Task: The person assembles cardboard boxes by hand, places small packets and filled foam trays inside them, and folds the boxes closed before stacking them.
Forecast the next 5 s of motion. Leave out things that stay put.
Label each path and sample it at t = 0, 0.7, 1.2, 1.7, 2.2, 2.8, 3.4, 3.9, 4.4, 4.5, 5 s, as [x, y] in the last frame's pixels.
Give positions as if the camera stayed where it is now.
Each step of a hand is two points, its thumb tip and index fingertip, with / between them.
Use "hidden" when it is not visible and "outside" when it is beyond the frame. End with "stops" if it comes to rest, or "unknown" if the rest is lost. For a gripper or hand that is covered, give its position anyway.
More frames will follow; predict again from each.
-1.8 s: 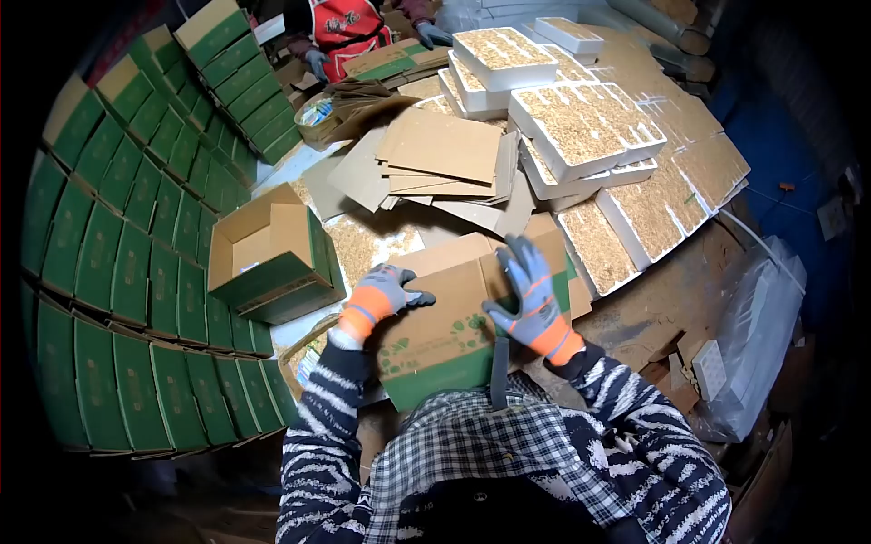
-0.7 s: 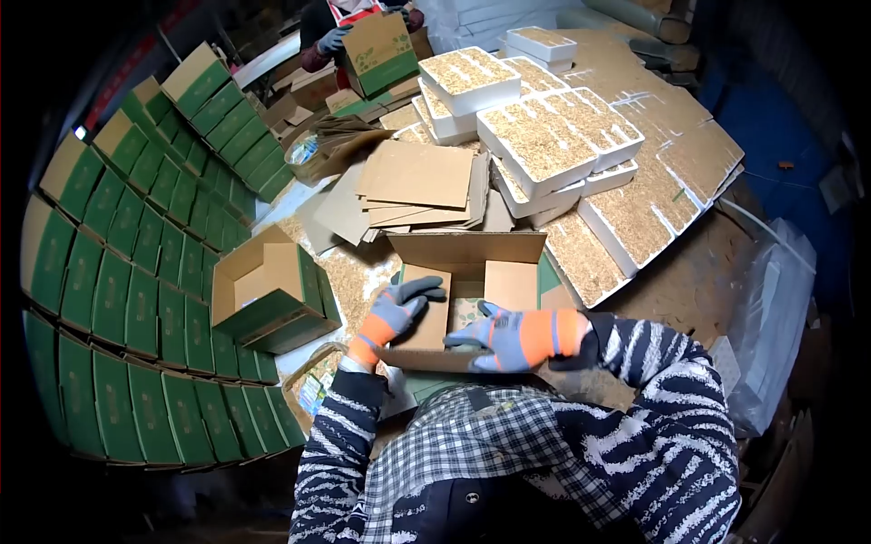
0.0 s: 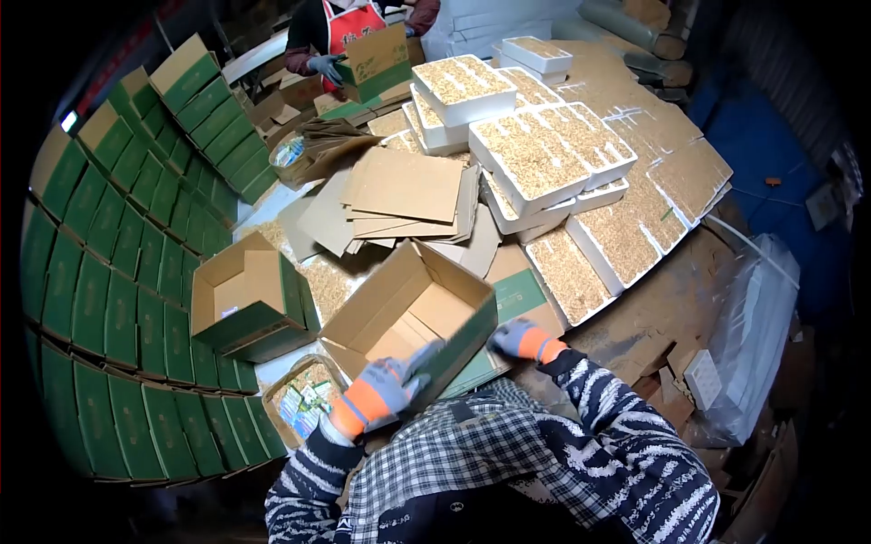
green cardboard box: [408, 324] [433, 337] [454, 335] [440, 325] [445, 325] [445, 325] [445, 325] [445, 325] [433, 331] [434, 337] [313, 259]
filled white foam tray: [551, 152] [549, 156] [458, 302] [447, 331] [441, 333] [441, 333] [441, 333] hidden hidden hidden hidden
flat cardboard sheet: [407, 184] [407, 184] [407, 184] [407, 184] [404, 194] [388, 198] [381, 178] [447, 331] [441, 336] [441, 337] [322, 256]
small printed packet: hidden hidden hidden hidden hidden hidden [264, 388] [419, 332] [423, 350] [435, 346] [311, 288]
left hand: [423, 381]/[428, 343] [368, 332]/[354, 305] [377, 315]/[358, 298] [379, 344]/[354, 308] [296, 375]/[281, 374] [287, 394]/[286, 393] [250, 398]/[251, 395] [412, 362]/[415, 347] [386, 360]/[373, 346] [414, 358]/[391, 342] [229, 332]/[199, 331]
right hand: [496, 326]/[499, 329] [554, 183]/[582, 182] [507, 304]/[506, 230] [487, 327]/[491, 310] [440, 233]/[421, 209] [428, 221]/[398, 211] [449, 167]/[427, 168] [485, 367]/[468, 366] [496, 314]/[495, 278] [469, 333]/[483, 293] [413, 250]/[395, 238]

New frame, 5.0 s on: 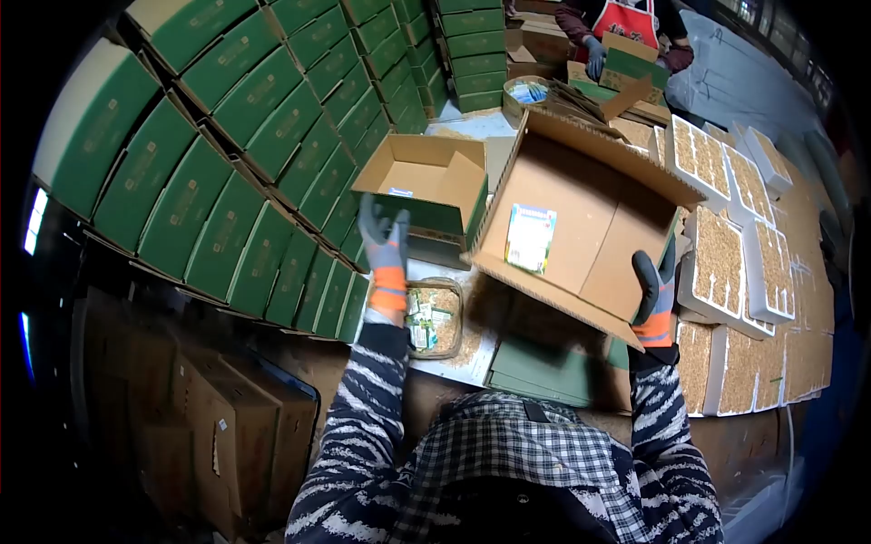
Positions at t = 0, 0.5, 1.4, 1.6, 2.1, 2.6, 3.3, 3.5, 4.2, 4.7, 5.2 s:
green cardboard box: [578, 224] [405, 168] [406, 178] stops
green cardboard box: [561, 364] [561, 364] [647, 365] [642, 375] [620, 375] [643, 392] [644, 365] [646, 372] [638, 317] [596, 356] [595, 352]
filled white foam tray: [717, 265] [717, 265] [717, 265] [717, 265] [717, 265] [717, 265] [717, 265] [717, 265] [717, 265] [718, 268] [725, 307]
flat cardboard sheet: [558, 218] [397, 162] hidden hidden hidden hidden hidden hidden hidden hidden hidden
small printed packet: [529, 238] [371, 175] hidden hidden hidden hidden hidden hidden hidden hidden hidden
left hand: [407, 216]/[372, 195] [382, 234]/[357, 217] [605, 329]/[609, 300] [599, 346]/[608, 319] [571, 356]/[579, 329] [596, 352]/[601, 340] [596, 244]/[596, 232] [616, 342]/[638, 338] [577, 312]/[579, 280] [553, 384]/[566, 374] [555, 308]/[553, 278]
right hand: [634, 272]/[632, 253] [461, 186]/[470, 171] [665, 343]/[694, 311] [648, 375]/[664, 360] [648, 386]/[680, 360] [648, 416]/[661, 410] [638, 417]/[650, 400] [597, 399]/[606, 375] [638, 371]/[655, 346] [708, 301]/[706, 299] [716, 374]/[733, 358]

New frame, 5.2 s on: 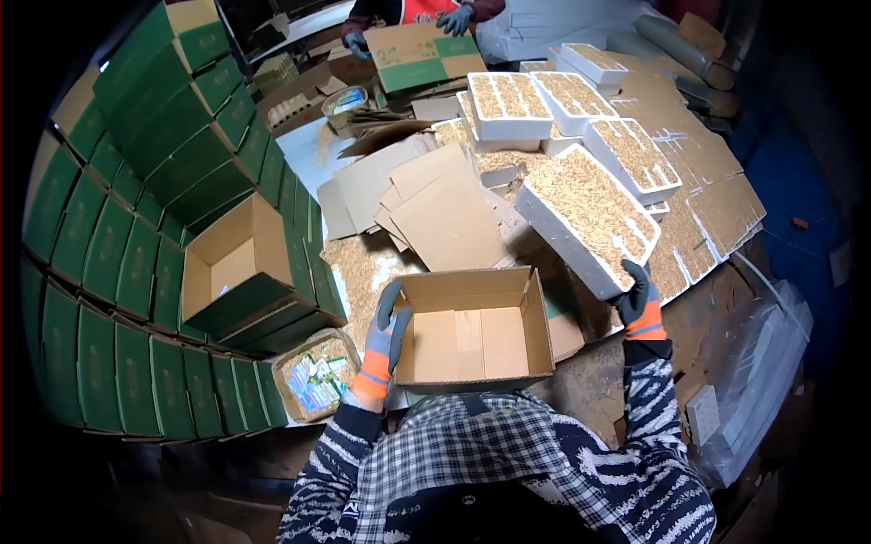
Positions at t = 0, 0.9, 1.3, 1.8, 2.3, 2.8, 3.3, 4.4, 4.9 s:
green cardboard box: [470, 330] [474, 321] [476, 325] [473, 323] [469, 325] [469, 325] [462, 342] [407, 239] [212, 256]
filled white foam tray: [588, 218] [467, 328] [472, 334] [472, 334] [472, 334] hidden hidden hidden hidden
flat cardboard sheet: [449, 222] [449, 222] [443, 225] [453, 196] [454, 186] [463, 324] [453, 349] [390, 249] [206, 259]
small printed packet: hidden hidden hidden hidden hidden hidden [314, 374] [403, 264] hidden
left hand: [409, 312]/[397, 285] [406, 328]/[393, 291] [416, 328]/[398, 296] [411, 328]/[398, 293] [319, 367]/[307, 368] [326, 387]/[315, 390] [320, 371]/[313, 365] [283, 322]/[258, 289] [228, 326]/[204, 326]
right hand: [615, 282]/[623, 258] [508, 324]/[515, 309] [483, 224]/[506, 184] [482, 176]/[462, 145] [510, 144]/[508, 129] [494, 366]/[477, 354] [521, 315]/[511, 297] [474, 270]/[476, 230] [252, 251]/[278, 215]

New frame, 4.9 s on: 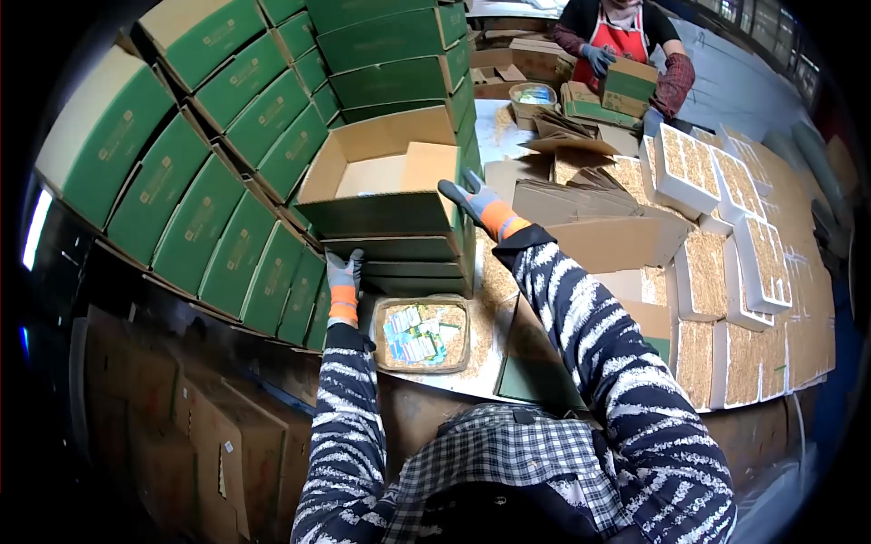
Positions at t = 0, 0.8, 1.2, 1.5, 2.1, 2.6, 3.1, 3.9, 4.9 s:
green cardboard box: [578, 354] [658, 346] [663, 373] [670, 354] [641, 348] [625, 307] [652, 327] [613, 335] [596, 334]
filled white foam tray: [765, 262] [765, 262] [765, 262] [765, 262] [765, 262] [765, 262] [766, 264] [697, 305] [592, 344]
flat cardboard sheet: [606, 245] [606, 245] [606, 245] [606, 245] [606, 245] [606, 245] [606, 245] [606, 245] [586, 247]
left hand: [361, 249]/[331, 237] [598, 324]/[595, 291] [593, 324]/[591, 309] [589, 264]/[578, 254] [598, 317]/[607, 305] [597, 311]/[593, 288] [601, 319]/[613, 307] [570, 300]/[560, 276] [560, 326]/[552, 291]
right hand: [440, 192]/[470, 172] [664, 328]/[695, 294] [663, 375]/[674, 362] [671, 389]/[666, 374] [609, 387]/[600, 350] [599, 374]/[601, 351] [770, 280]/[776, 310] [736, 337]/[746, 307] [612, 235]/[613, 215]

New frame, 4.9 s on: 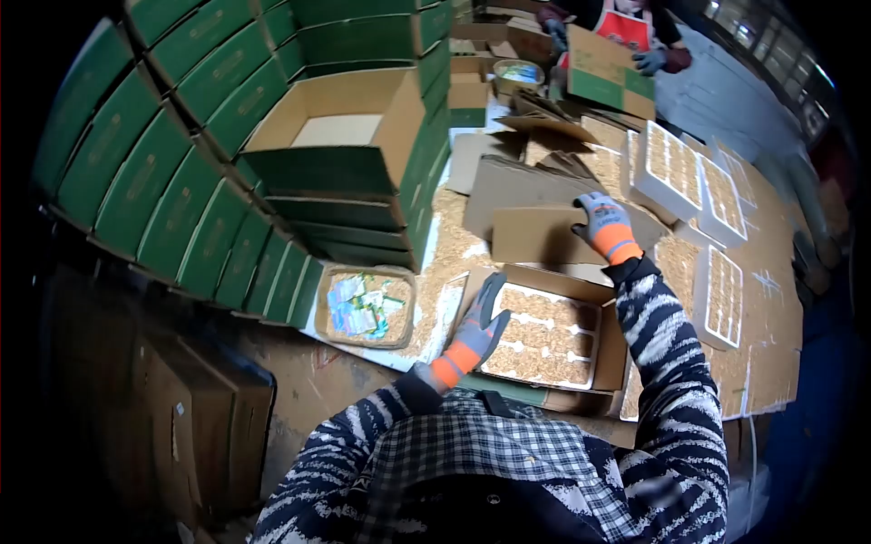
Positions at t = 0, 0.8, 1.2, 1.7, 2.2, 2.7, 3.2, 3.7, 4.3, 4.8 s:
green cardboard box: [544, 330] [551, 342] [551, 342] [546, 328] [576, 148] [327, 98] stops
green cardboard box: [538, 339] [538, 339] [538, 339] [538, 339] [538, 339] [538, 339] [542, 349] [605, 342] [595, 349] [610, 295]
flat cardboard sheet: [547, 235] [552, 260] [547, 341] [543, 331] [542, 148] [323, 88] hidden hidden hidden hidden
small printed packet: hidden [352, 310] [522, 348] [532, 350] [496, 160] hidden hidden hidden hidden hidden
left hand: [506, 317]/[501, 278] [360, 311]/[352, 308] [517, 362]/[529, 348] [516, 334]/[498, 308] [298, 184]/[247, 161] [284, 190]/[247, 183] [513, 331]/[516, 294] [561, 309]/[568, 278] [541, 326]/[562, 320] [537, 281]/[539, 253]
right hand: [576, 226]/[580, 206] [613, 324]/[603, 315] [585, 391]/[575, 381] [575, 352]/[595, 329] [640, 233]/[638, 209] [439, 153]/[446, 119] [489, 403]/[494, 365] [610, 366]/[622, 351] [560, 419]/[572, 366] [618, 346]/[637, 325]

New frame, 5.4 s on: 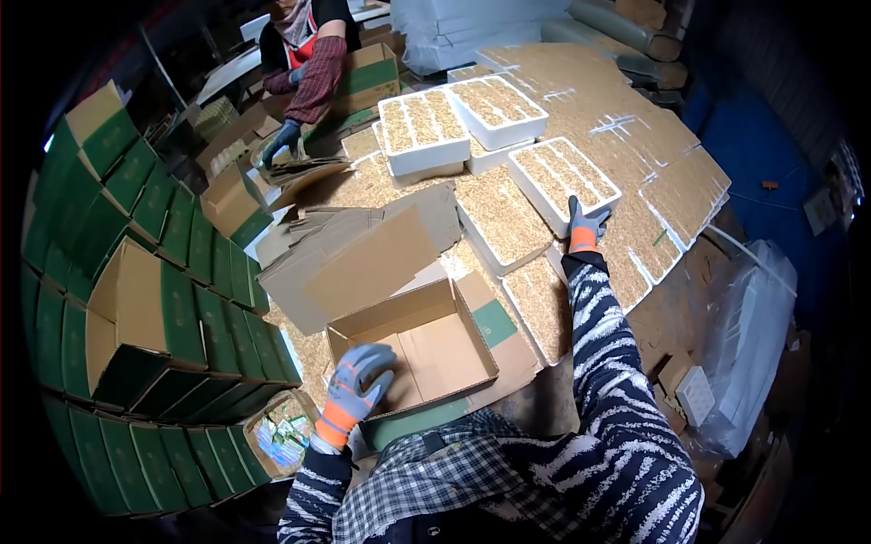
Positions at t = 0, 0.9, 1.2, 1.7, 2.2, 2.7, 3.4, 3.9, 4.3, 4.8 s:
green cardboard box: [411, 354] [417, 353] [408, 349] [409, 359] [419, 354] [419, 354] [419, 354] [380, 356] [108, 239] [92, 327]
filled white foam tray: [563, 184] [364, 372] [362, 385] [330, 421] [330, 421] hidden hidden hidden hidden hidden
flat cardboard sheet: [370, 261] [370, 261] [370, 261] [363, 281] [366, 328] [419, 359] [413, 362] [375, 366] [97, 225] hidden
small printed packet: hidden hidden hidden hidden hidden [264, 426] [409, 372] [378, 375] [108, 238] hidden
left hand: [389, 378]/[392, 358] [353, 352]/[330, 330] [353, 370]/[327, 333] [336, 371]/[315, 351] [274, 422]/[272, 425] [261, 428]/[260, 428] [339, 375]/[325, 352] [313, 364]/[332, 346] [110, 405]/[91, 413] [148, 415]/[124, 434]
right hand: [570, 196]/[609, 211] [439, 345]/[445, 279] [457, 338]/[454, 316] [392, 272]/[382, 254] [424, 340]/[399, 341] [472, 388]/[450, 377] [496, 314]/[494, 278] [425, 343]/[430, 297] [197, 215]/[214, 159] [207, 302]/[188, 272]

